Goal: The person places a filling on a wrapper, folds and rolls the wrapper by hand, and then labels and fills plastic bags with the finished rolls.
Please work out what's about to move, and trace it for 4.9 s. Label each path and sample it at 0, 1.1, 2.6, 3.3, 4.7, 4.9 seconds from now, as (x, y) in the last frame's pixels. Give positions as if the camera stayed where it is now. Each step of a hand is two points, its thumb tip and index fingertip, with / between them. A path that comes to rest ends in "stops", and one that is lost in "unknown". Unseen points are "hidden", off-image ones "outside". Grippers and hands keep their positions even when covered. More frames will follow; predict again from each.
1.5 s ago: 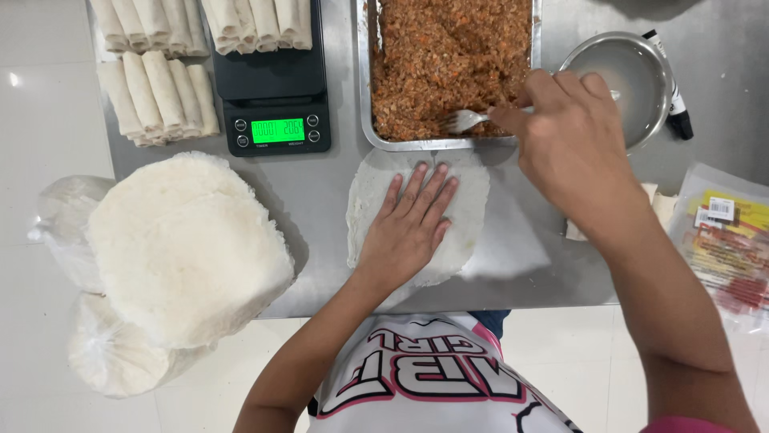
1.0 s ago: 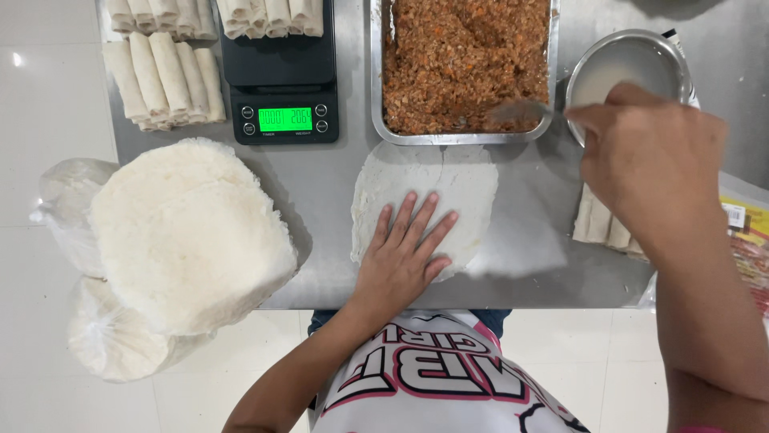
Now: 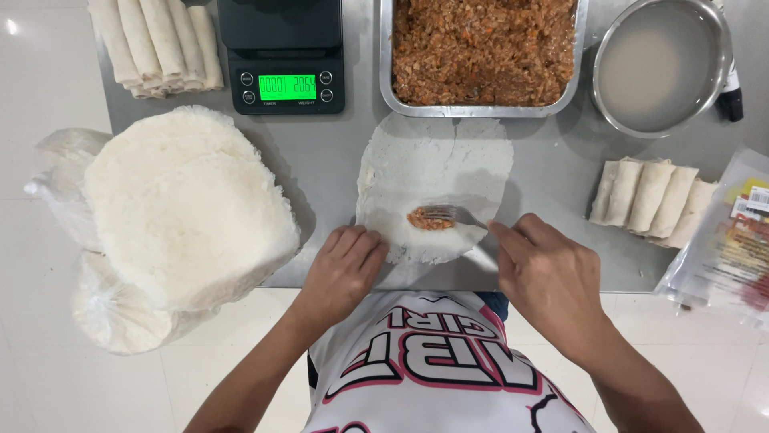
metal fork: (473, 221) (566, 125) stops
thin white spring roll wrapper: (435, 190) (435, 162) (436, 189) (439, 187) (446, 158) (447, 186)
left hand: (383, 252)/(387, 245) (446, 213)/(456, 198) (424, 240)/(437, 216) (421, 226)/(434, 218) (418, 166)/(432, 143) (420, 190)/(431, 179)
right hand: (510, 242)/(496, 232) (473, 214)/(471, 201) (443, 194)/(448, 139) (449, 246)/(441, 212) (458, 174)/(460, 148) (469, 191)/(464, 185)

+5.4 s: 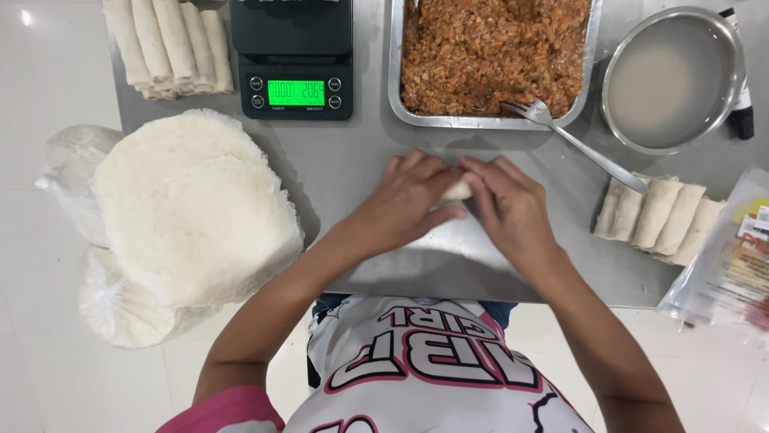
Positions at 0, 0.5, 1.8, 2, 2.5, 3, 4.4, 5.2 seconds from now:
thin white spring roll wrapper: hidden hidden (392, 193) (394, 192) (395, 195) (400, 197) (417, 188) (421, 186)
left hand: (454, 199)/(460, 177) (320, 75)/(315, 79) (417, 219)/(428, 209) (438, 236)/(444, 220) (450, 253)/(445, 233) (443, 261)/(445, 225) (449, 259)/(452, 249) (475, 250)/(465, 226)
right hand: (468, 177)/(458, 156) (506, 183)/(502, 168) (480, 210)/(465, 207) (475, 236)/(466, 222) (449, 248)/(453, 226) (473, 228)/(487, 195) (453, 264)/(468, 224) (474, 240)/(480, 217)

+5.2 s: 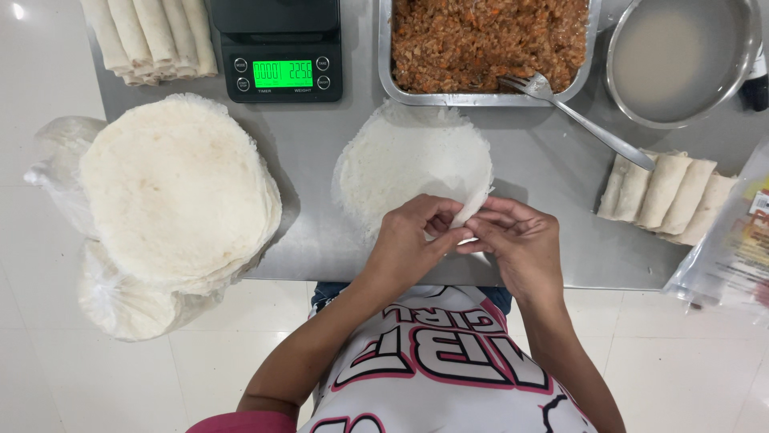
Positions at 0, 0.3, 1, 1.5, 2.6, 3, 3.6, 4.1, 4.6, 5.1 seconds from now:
thin white spring roll wrapper: (413, 168) (410, 174) (416, 176) (424, 190) (456, 209) (459, 205) (451, 196) (456, 198) (450, 190) (455, 189)
left hand: (470, 234)/(460, 210) (452, 222)/(455, 214) (447, 203)/(447, 185) (458, 203)/(462, 187) (474, 196)/(474, 173) (453, 178)/(460, 163) (450, 195)/(451, 185) (448, 205)/(442, 184) (443, 196)/(446, 174) (449, 184)/(444, 187)
right hand: (469, 224)/(475, 200) (465, 227)/(477, 197) (483, 216)/(481, 198) (485, 203)/(478, 193) (472, 201)/(486, 176) (476, 203)/(494, 165) (472, 192)/(477, 165) (467, 200)/(485, 168) (465, 194)/(470, 193) (462, 195)/(468, 198)

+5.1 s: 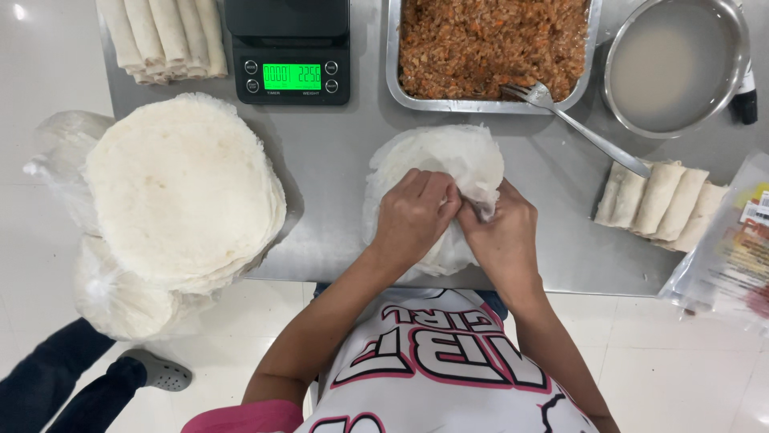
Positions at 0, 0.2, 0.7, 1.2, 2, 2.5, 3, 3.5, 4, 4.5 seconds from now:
thin white spring roll wrapper: (459, 192) (459, 191) (461, 196) (469, 203) (484, 198) (492, 211) (492, 217) (510, 201) (505, 198) (458, 295)
thin white spring roll wrapper: (406, 202) (406, 203) (411, 203) (415, 201) (438, 190) (452, 200) (456, 214) (463, 198) (382, 186) (202, 188)
left hand: (453, 187)/(449, 190) (455, 186)/(454, 182) (451, 186)/(456, 173) (458, 176)/(456, 163) (485, 166)/(485, 168) (479, 175)/(481, 153) (473, 175)/(486, 160) (455, 158)/(460, 155) (338, 152)/(337, 148) (412, 291)/(427, 254)
right hand: (466, 198)/(471, 201) (469, 195)/(474, 206) (474, 192)/(469, 180) (482, 189)/(483, 193) (515, 184)/(507, 182) (512, 186)/(503, 165) (503, 179)/(507, 153) (545, 166)/(540, 160) (580, 163)/(576, 164) (468, 312)/(464, 270)

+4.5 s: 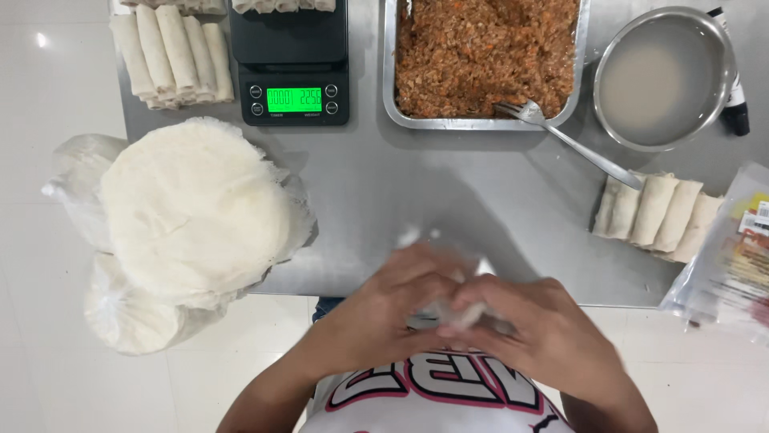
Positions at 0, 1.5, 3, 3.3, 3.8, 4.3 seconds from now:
metal fork: (568, 141) (573, 103) (560, 109) (559, 109) (548, 101) (480, 226)
thin white spring roll wrapper: (457, 307) (446, 199) (444, 178) (444, 178) (441, 199) (443, 197)
portion of orange meat filling: hidden (519, 106) hidden (447, 193) (447, 193) (438, 228)
left hand: (410, 303)/(425, 266) (465, 238)/(476, 195) (460, 172)/(451, 160) (431, 166)/(428, 173) (403, 262)/(415, 261) (408, 258)/(407, 265)
right hand: (467, 323)/(462, 282) (617, 112)/(582, 104) (549, 116)/(556, 103) (584, 126)/(579, 121) (603, 106)/(570, 102) (513, 234)/(508, 233)

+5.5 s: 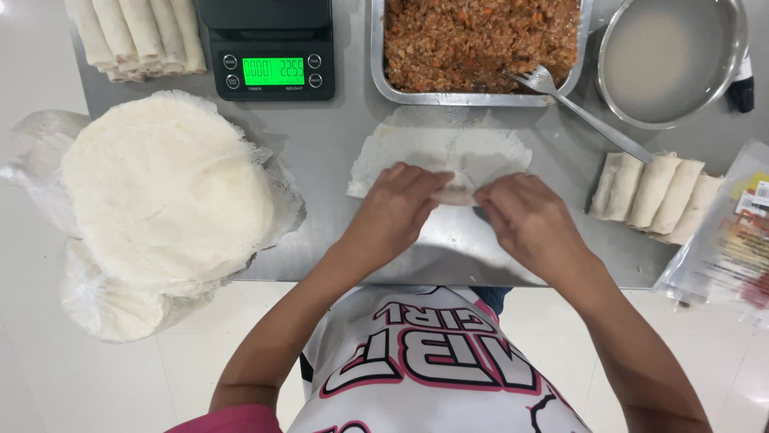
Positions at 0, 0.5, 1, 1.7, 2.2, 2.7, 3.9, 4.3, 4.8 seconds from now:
thin white spring roll wrapper: (441, 160) (426, 154) (442, 179) (439, 178) (435, 181) (443, 181) (451, 163) (448, 178) (432, 115)
left hand: (440, 198)/(447, 186) (403, 203)/(422, 184) (451, 220)/(460, 204) (436, 230)/(453, 203) (432, 233)/(444, 210) (418, 215)/(437, 206) (422, 164)/(444, 133) (423, 191)/(437, 160) (421, 131)/(421, 105)
right hand: (477, 204)/(474, 196) (455, 204)/(446, 190) (482, 185)/(475, 153) (467, 189)/(470, 133) (420, 189)/(424, 129) (452, 238)/(449, 196) (465, 177)/(466, 139) (456, 193)/(462, 159) (495, 166)/(500, 136)

